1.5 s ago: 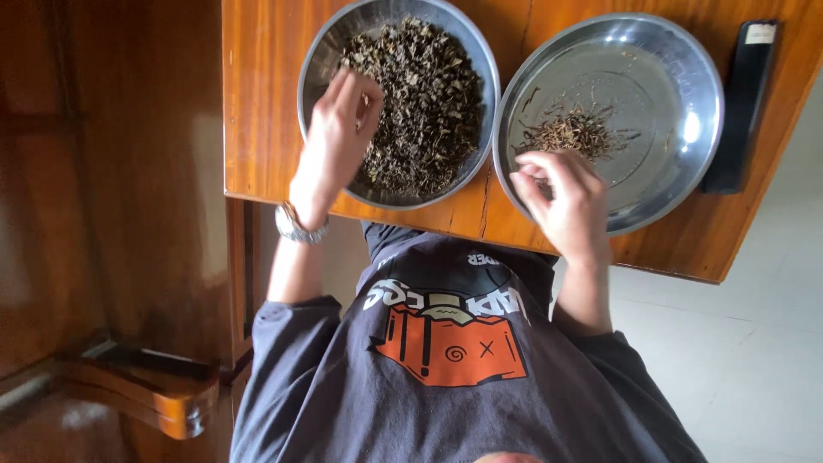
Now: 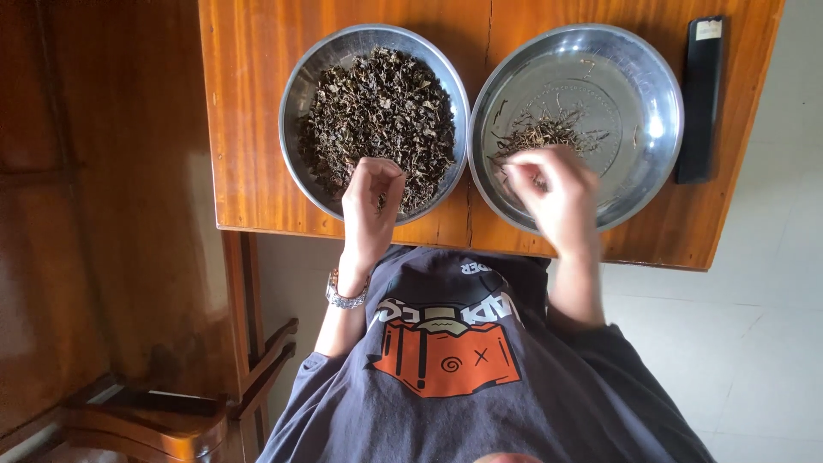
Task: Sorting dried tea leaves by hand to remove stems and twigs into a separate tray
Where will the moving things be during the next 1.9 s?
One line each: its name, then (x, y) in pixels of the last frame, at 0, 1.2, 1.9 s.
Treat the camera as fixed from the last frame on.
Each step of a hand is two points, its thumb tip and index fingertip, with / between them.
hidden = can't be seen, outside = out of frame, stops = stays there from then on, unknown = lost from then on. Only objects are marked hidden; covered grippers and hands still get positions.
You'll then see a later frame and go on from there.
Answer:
dried tea stem: (383, 198) (426, 182) (534, 164)
left hand: (399, 178)/(397, 177) (419, 185)/(423, 182) (342, 133)/(340, 138)
right hand: (513, 162)/(513, 159) (434, 182)/(436, 180) (539, 160)/(544, 166)

